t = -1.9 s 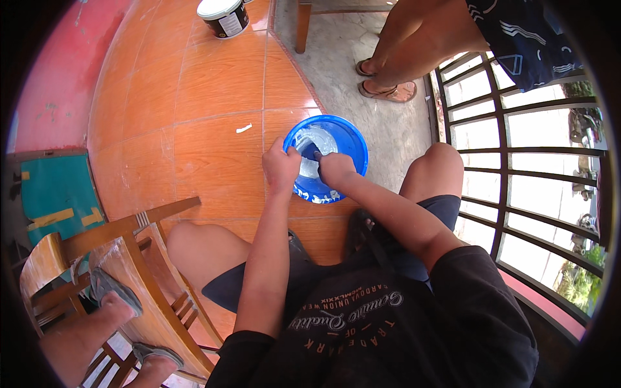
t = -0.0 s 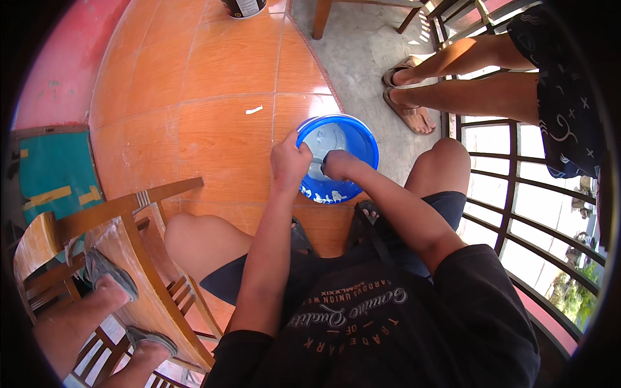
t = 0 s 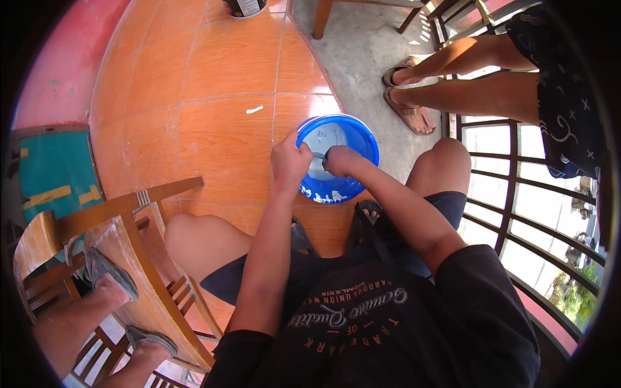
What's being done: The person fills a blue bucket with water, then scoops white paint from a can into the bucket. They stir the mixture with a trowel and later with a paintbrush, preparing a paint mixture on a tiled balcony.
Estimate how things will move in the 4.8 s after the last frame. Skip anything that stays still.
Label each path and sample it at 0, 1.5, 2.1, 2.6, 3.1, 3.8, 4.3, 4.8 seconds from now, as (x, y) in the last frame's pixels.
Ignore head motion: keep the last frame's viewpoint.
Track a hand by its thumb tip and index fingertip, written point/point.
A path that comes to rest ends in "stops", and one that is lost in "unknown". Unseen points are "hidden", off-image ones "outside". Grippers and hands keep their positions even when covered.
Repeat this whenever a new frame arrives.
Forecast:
metal trowel with wooden handle: (322, 157) (331, 155) (324, 151) (324, 134) (328, 147) (335, 163) stops
left hand: (301, 144)/(300, 135) (301, 141)/(301, 135) (298, 137)/(298, 137) (297, 135)/(296, 136) (304, 134)/(303, 129) stops
right hand: (326, 165)/(334, 169) (339, 164)/(332, 154) (335, 158)/(331, 155) (331, 144)/(328, 140) (343, 159)/(343, 155) (343, 170)/(344, 167) (350, 170)/(350, 168) (342, 176)/(344, 173)

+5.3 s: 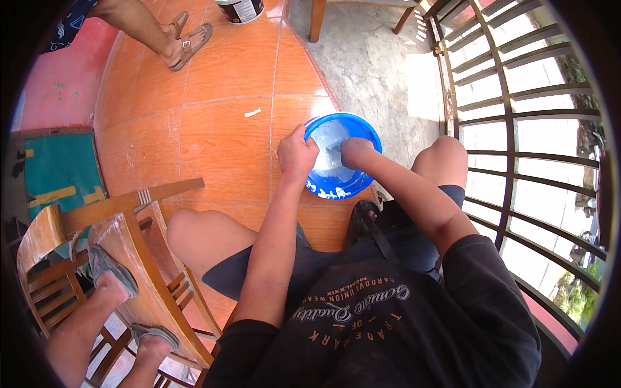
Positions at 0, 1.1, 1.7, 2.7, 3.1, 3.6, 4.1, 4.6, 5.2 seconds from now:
blue plastic bucket: (340, 156) (319, 152) (310, 149) (299, 145) (302, 144) (303, 143) (303, 143) (294, 145) (294, 145)
metal trowel with wooden handle: (339, 149) (332, 158) (327, 144) (327, 158) (341, 158) (349, 154) (356, 157) (321, 147) (294, 171)
blue-handled paintbrush: hidden (203, 52) (203, 52) (203, 52) (203, 52) (203, 52) (203, 52) (203, 52) (223, 77)
left hand: (308, 139)/(306, 135) (281, 145)/(282, 143) (272, 144)/(272, 143) (262, 147)/(257, 150) (262, 147)/(258, 149) (264, 147)/(259, 149) (263, 146)/(259, 149) (312, 160)/(326, 174) (302, 188)/(313, 196)
right hand: (348, 158)/(349, 156) (340, 169)/(339, 163) (337, 148)/(337, 145) (344, 166)/(333, 152) (356, 164)/(352, 161) (375, 162)/(361, 151) (364, 152)/(364, 165) (324, 150)/(319, 156) (205, 77)/(221, 63)

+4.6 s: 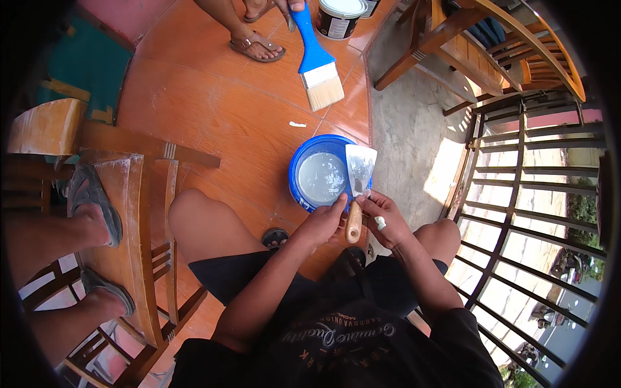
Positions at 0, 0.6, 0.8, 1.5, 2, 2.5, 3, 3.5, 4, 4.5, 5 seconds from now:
metal trowel with wooden handle: (358, 191) (325, 200) (320, 199) (319, 214) (314, 205) (303, 205) (289, 141) (293, 170) (294, 164) (295, 146) (363, 110)
blue-handled paintbrush: (315, 58) (321, 90) (330, 97) (352, 149) (371, 151) (364, 155) (324, 166) (340, 169) (328, 181) (318, 191) (314, 191)
left hand: (346, 198)/(347, 215) (327, 219)/(332, 229) (321, 217)/(325, 226) (318, 227)/(320, 236) (312, 227)/(302, 219) (296, 227)/(288, 216) (286, 152)/(278, 156) (292, 174)/(284, 182) (289, 170)/(283, 188) (285, 152)/(281, 165) (351, 114)/(351, 106)
right hand: (362, 196)/(355, 199) (306, 79)/(318, 73) (313, 87)/(323, 96) (348, 136)/(346, 144) (376, 135)/(369, 141) (359, 145)/(359, 150) (319, 170)/(317, 163) (341, 174)/(343, 170) (332, 186)/(330, 182) (320, 197)/(314, 191) (319, 199)/(315, 197)

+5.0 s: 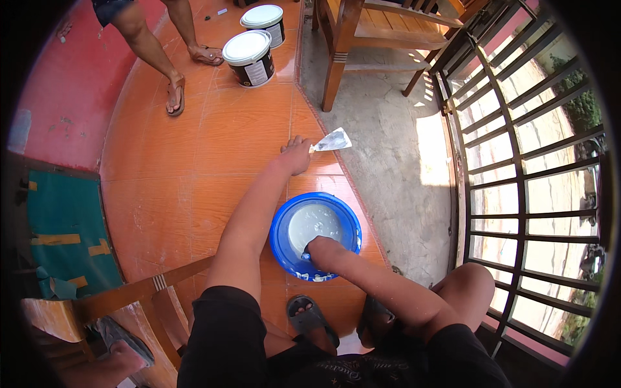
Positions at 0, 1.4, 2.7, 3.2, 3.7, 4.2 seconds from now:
blue-handled paintbrush: (308, 254) (325, 242) (326, 227) (317, 217) (308, 225) (315, 236)
left hand: (310, 156)/(307, 147) (281, 230)/(277, 224) (279, 220)/(276, 215) (279, 216)/(277, 214) (285, 219)/(283, 215) (287, 227)/(283, 222)
right hand: (318, 257)/(314, 256) (326, 246)/(327, 240) (325, 234)/(327, 227) (321, 223)/(317, 217) (309, 232)/(305, 224) (317, 241)/(313, 233)

